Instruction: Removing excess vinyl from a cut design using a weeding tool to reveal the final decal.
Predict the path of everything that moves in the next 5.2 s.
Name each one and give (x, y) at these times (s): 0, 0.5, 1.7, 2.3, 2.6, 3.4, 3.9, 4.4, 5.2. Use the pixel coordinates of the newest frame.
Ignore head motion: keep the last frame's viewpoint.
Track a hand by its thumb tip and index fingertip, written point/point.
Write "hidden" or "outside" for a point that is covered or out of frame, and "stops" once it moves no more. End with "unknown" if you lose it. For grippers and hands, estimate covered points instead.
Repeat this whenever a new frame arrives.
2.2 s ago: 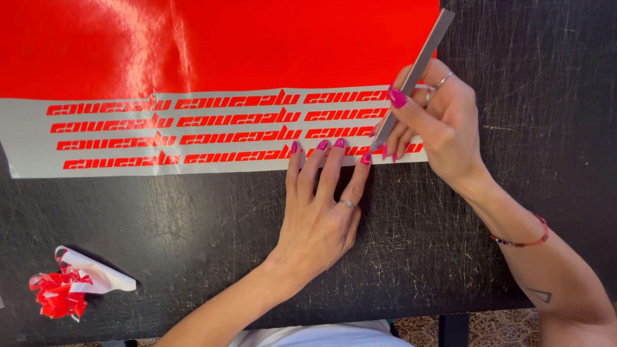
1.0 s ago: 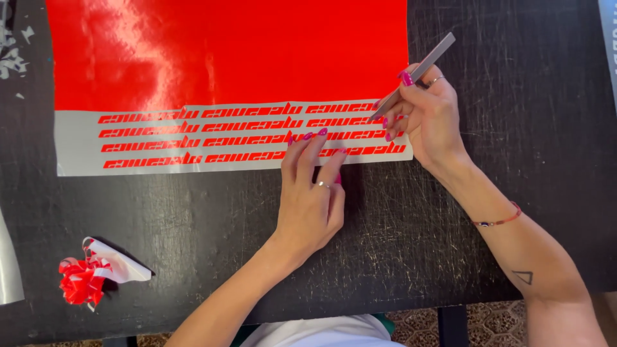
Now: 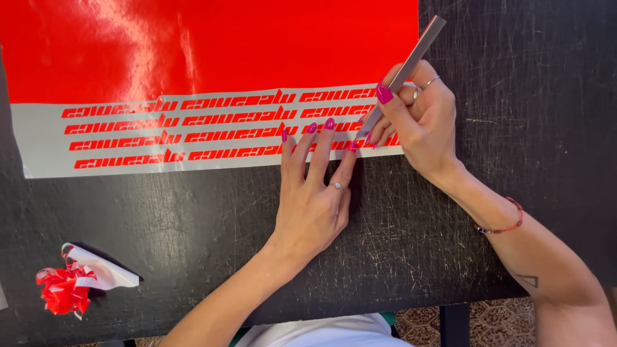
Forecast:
slim silver craft knife: (401, 77) (400, 77) (427, 136) (417, 136) (418, 135) (420, 135) (421, 135) (423, 134) (480, 165)
left hand: (337, 177)/(352, 148) (339, 176)/(351, 146) (336, 170)/(341, 138) (336, 160)/(339, 137) (336, 162)/(340, 137) (340, 162)/(343, 135) (341, 163)/(344, 133) (342, 158)/(345, 133) (352, 161)/(340, 162)
right hand: (378, 91)/(380, 82) (376, 91)/(380, 82) (387, 137)/(383, 139) (378, 141)/(378, 136) (378, 141)/(378, 135) (380, 142)/(382, 135) (381, 142)/(379, 135) (385, 142)/(380, 134) (419, 177)/(424, 173)

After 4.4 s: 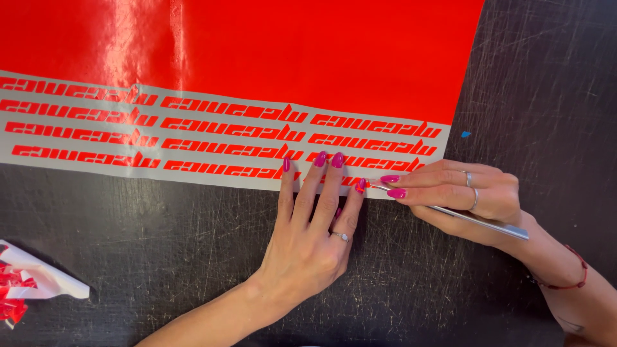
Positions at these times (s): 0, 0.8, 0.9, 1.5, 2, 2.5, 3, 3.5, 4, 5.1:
slim silver craft knife: (449, 211) (518, 292) (567, 318) (550, 306) (473, 164) (467, 142) (453, 157) (452, 158) (461, 158) (463, 175)
left hand: (348, 210)/(358, 184) (362, 229)/(348, 229) (368, 246)/(338, 254) (301, 276)/(272, 315) (328, 205)/(349, 180) (350, 172)/(360, 133) (344, 176)/(350, 136) (351, 173)/(354, 135) (351, 175)/(352, 139) (335, 214)/(322, 241)
right hand: (402, 204)/(398, 196) (440, 277)/(448, 276) (501, 303)/(495, 297) (580, 322)/(464, 217) (418, 153)/(416, 130) (426, 134)/(428, 117) (409, 150)/(404, 145) (408, 151)/(406, 150) (414, 152)/(413, 151) (409, 165)/(411, 161)

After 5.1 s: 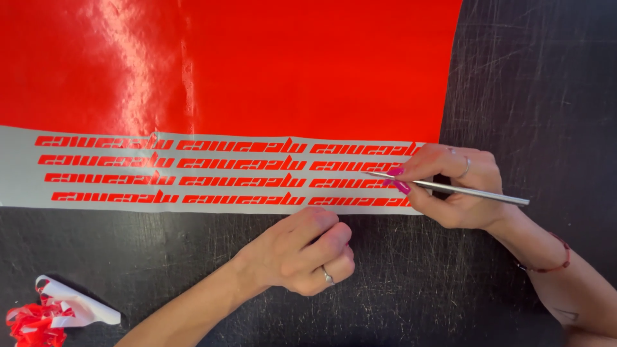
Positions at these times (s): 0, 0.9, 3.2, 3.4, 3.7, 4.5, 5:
slim silver craft knife: (448, 188) (458, 167) outside outside outside (345, 313) (393, 190)
red vinyl sheet with cut lettering: (217, 77) (217, 77) (217, 77) (217, 77) (217, 77) (224, 125) (229, 148)
left hand: (336, 232)/(327, 257) (376, 293)/(358, 306) unknown
right hand: (400, 182)/(402, 178) (412, 167)/(413, 157) (64, 343)/(54, 345) outside outside (333, 212)/(331, 181) (359, 193)/(369, 147)

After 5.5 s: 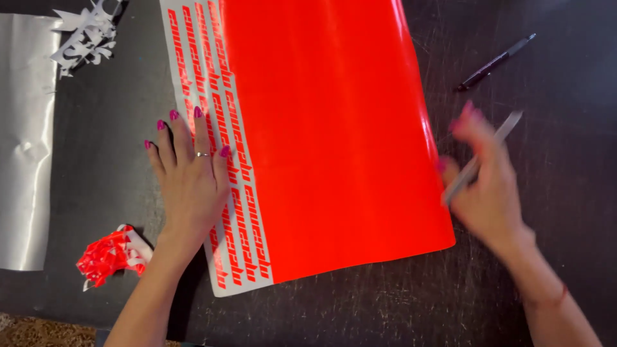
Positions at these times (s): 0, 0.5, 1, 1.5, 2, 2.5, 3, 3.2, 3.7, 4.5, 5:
slim silver craft knife: (482, 158) (497, 90) (403, 174) (403, 175) (399, 175) (399, 173) (398, 171) (399, 172) (469, 186) (398, 104) (280, 87)
red vinyl sheet with cut lettering: (304, 120) (306, 108) (320, 114) (312, 112) (312, 112) (312, 112) (312, 112) (312, 112) (303, 105) (380, 152) (353, 143)
left hand: (220, 150)/(198, 112) (220, 146)/(195, 114) (228, 148)/(205, 120) (221, 154)/(201, 114) (172, 162)/(137, 121) (243, 165)/(226, 122) (265, 177)/(257, 134) (265, 178)/(256, 133) (270, 186)/(256, 137) (277, 217)/(264, 167) (274, 216)/(263, 167)
right hand: (443, 162)/(452, 134) (466, 86)/(480, 66) (375, 197)/(375, 148) (376, 195)/(377, 150) (374, 197)/(369, 154) (373, 196)/(369, 152) (371, 194)/(373, 151) (372, 195)/(373, 152) (463, 176)/(422, 155) (397, 131)/(387, 97) (290, 96)/(272, 80)

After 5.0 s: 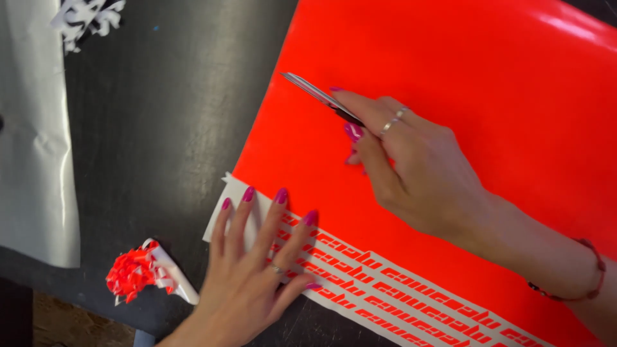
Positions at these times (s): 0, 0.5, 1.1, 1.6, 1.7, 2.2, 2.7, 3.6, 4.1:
slim silver craft knife: (347, 114) (336, 133) (306, 135) (306, 135) (306, 135) (325, 149) (351, 161) (407, 186) (427, 197)
left hand: (318, 276)/(309, 217) (248, 138)/(278, 69) (249, 152)/(286, 73) (249, 150)/(289, 72) (250, 151)/(289, 70) (250, 153)/(286, 68) (249, 150)/(288, 70) (255, 146)/(293, 74) (258, 150)/(296, 80)
right hand: (362, 133)/(337, 98) (351, 146)/(322, 108) (341, 150)/(295, 123) (341, 151)/(295, 123) (340, 153)/(297, 122) (360, 171)/(314, 134) (398, 181)/(338, 143) (451, 208)/(394, 168) (476, 223)/(410, 175)

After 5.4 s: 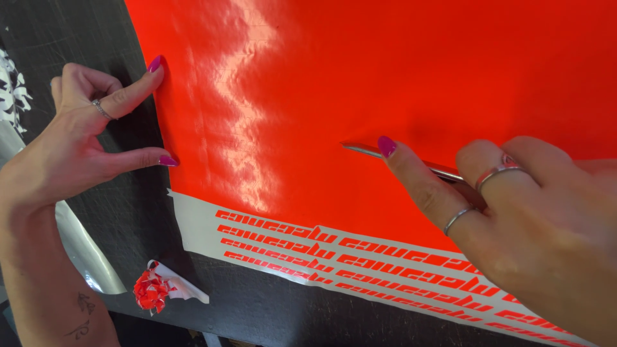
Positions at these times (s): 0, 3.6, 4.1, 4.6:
slim silver craft knife: (426, 168) hidden hidden outside
left hand: (166, 160)/(161, 69) (457, 237)/(537, 93) (444, 233)/(506, 97) (428, 228)/(487, 104)

